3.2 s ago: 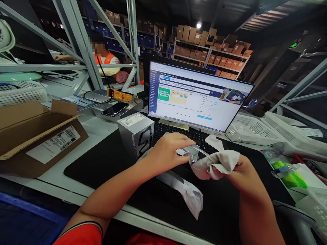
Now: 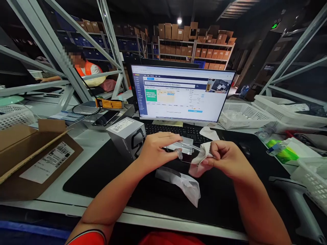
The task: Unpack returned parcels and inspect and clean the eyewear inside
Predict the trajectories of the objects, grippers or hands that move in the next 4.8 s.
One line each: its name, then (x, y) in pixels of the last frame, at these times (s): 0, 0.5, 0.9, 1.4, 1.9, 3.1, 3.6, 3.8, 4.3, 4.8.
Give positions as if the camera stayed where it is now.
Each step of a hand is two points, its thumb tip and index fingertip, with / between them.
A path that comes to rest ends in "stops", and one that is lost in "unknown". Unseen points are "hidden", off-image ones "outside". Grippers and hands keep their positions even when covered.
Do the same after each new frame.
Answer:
clear safety glasses: (185, 150) (181, 148) (179, 143) (182, 146) (186, 144) (181, 137) (185, 147) (187, 147) (191, 148) (189, 153)
light grey cleaning cloth: (201, 160) (210, 160) (222, 135) (197, 145) (201, 149) (196, 150) (196, 153) (194, 154) (201, 159) (204, 154)
left hand: (179, 147)/(183, 140) (174, 144)/(177, 137) (170, 139)/(172, 132) (177, 145)/(181, 139) (179, 145)/(187, 136) (176, 139)/(178, 131) (186, 150)/(186, 143) (189, 152)/(187, 145) (188, 156)/(195, 141) (187, 154)/(197, 140)
right hand: (201, 161)/(218, 160) (211, 161)/(222, 157) (227, 136)/(234, 138) (201, 143)/(210, 148) (202, 146)/(216, 149) (207, 134)/(202, 137) (192, 156)/(202, 170) (190, 156)/(200, 170) (199, 147)/(214, 161) (207, 139)/(220, 150)

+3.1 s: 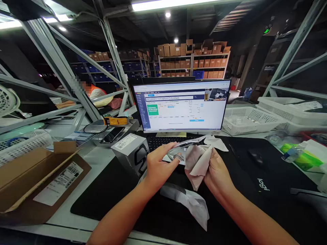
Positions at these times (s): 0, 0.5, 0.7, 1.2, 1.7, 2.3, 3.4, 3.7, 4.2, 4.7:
clear safety glasses: (181, 151) (186, 161) (188, 161) (192, 162) (190, 167) (188, 165) (185, 168) (189, 169) (188, 169) (183, 152)
light grey cleaning cloth: (198, 163) (197, 167) (196, 169) (203, 174) (206, 168) (201, 157) (198, 174) (191, 180) (196, 176) (199, 167)
left hand: (176, 153)/(178, 145) (187, 164)/(186, 156) (190, 166)/(188, 159) (191, 170)/(195, 154) (189, 168)/(197, 153) (184, 167)/(192, 154) (185, 162)/(186, 158) (188, 166)/(191, 163) (185, 163)/(187, 160) (176, 159)/(178, 145)
right hand: (207, 146)/(203, 149) (194, 171)/(205, 187) (192, 171)/(203, 187) (199, 161)/(217, 175) (206, 152)/(223, 162) (199, 161)/(217, 171) (194, 178)/(216, 181) (188, 174)/(206, 178) (191, 174)/(205, 176) (201, 151)/(212, 157)

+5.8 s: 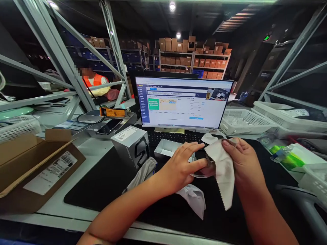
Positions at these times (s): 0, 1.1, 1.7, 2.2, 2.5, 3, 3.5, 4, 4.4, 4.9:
clear safety glasses: (200, 167) (194, 154) (193, 160) (199, 161) (200, 161) (204, 173) (199, 172) stops
light grey cleaning cloth: (221, 167) (196, 161) (196, 161) (221, 158) (226, 150) (233, 139) (204, 179) (213, 180) (208, 186) (210, 176)
left hand: (189, 170)/(206, 164) (193, 161)/(195, 155) (189, 162)/(194, 156) (189, 158)/(190, 162) (189, 162)/(189, 159) (194, 172)/(192, 171) stops
right hand: (221, 142)/(236, 154) (191, 162)/(209, 173) (188, 164)/(205, 172) (226, 137)/(223, 142) unknown

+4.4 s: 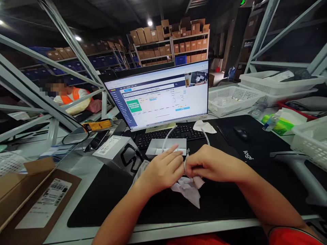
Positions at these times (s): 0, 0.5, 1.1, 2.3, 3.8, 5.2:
clear safety glasses: (185, 167) (186, 167) (188, 166) (170, 150) (179, 154) (210, 131)
light grey cleaning cloth: (196, 178) (196, 168) (202, 162) (188, 129) stops
left hand: (184, 166)/(182, 169) (182, 165)/(182, 167) (181, 164)/(179, 166) (164, 153)/(158, 153) (168, 156)/(175, 142) (171, 183)/(173, 185)
right hand: (192, 173)/(192, 179) (196, 169)/(208, 169) (203, 168)/(218, 157) (186, 139)/(181, 136) (199, 149)/(193, 149) (219, 145)/(221, 144)

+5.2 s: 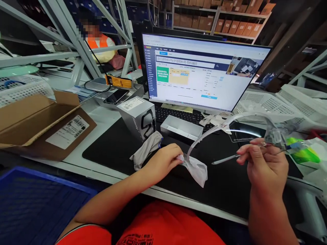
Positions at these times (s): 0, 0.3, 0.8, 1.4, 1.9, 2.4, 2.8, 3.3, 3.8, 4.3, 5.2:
clear safety glasses: (245, 128) (232, 123) (224, 127) (204, 139) (210, 156) (219, 144) (243, 134) (249, 158) (239, 171) (212, 168) (198, 172)
white translucent protective bag: (197, 171) (197, 171) (197, 171) (197, 171) (197, 171) (197, 171) (194, 165) (192, 162) (193, 161) (187, 162) (189, 164)
narrow white temple sleeve: (184, 160) (178, 154) (177, 150) (176, 149) (197, 149) (213, 153) (242, 141) (247, 164) (242, 178) (218, 178) hidden
left hand: (181, 159)/(183, 162) (182, 160)/(179, 154) (178, 146)/(180, 155) (167, 136)/(177, 128) (184, 147)/(188, 148) (198, 161)/(200, 150) (214, 189)/(198, 185) (215, 182)/(197, 174) (195, 167)/(194, 173) (190, 168)/(192, 173) (185, 165)/(187, 171)
right hand: (252, 145)/(251, 145) (244, 147)/(245, 145) (240, 149)/(239, 149) (227, 154)/(224, 149) (223, 158)/(215, 156) (228, 147)/(229, 146) (251, 142)/(260, 140) (256, 167)/(265, 165) (249, 180)/(253, 176) (223, 180)/(223, 177) (201, 171)/(194, 171)

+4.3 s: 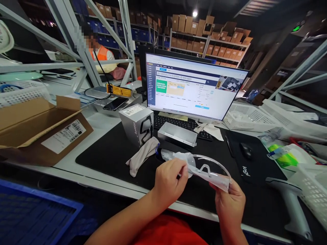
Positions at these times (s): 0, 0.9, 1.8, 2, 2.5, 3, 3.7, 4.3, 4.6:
clear safety glasses: (205, 169) (192, 171) hidden hidden hidden hidden hidden hidden hidden
white translucent protective bag: (183, 161) (184, 164) (182, 164) (196, 166) (191, 161) (190, 175) (187, 157) (192, 155) (202, 148)
grey fabric drawstring pouch: (143, 155) (143, 155) (143, 155) (143, 155) (143, 155) (143, 155) (143, 155) (143, 155) (148, 149)
left hand: (185, 167)/(187, 171) (181, 164)/(183, 169) (196, 186)/(197, 191) (189, 182)/(189, 154) (174, 167)/(177, 153) (173, 164)/(187, 167) (180, 166)/(181, 168) (179, 171)/(184, 166) (157, 142)/(159, 141)
right hand: (215, 179)/(215, 177) (195, 171)/(189, 171) (192, 167)/(185, 165) (191, 166)/(193, 158) (214, 170)/(220, 141) (209, 172)/(207, 168) (204, 152)/(201, 151) (202, 155)/(198, 150) (209, 152)/(212, 143)

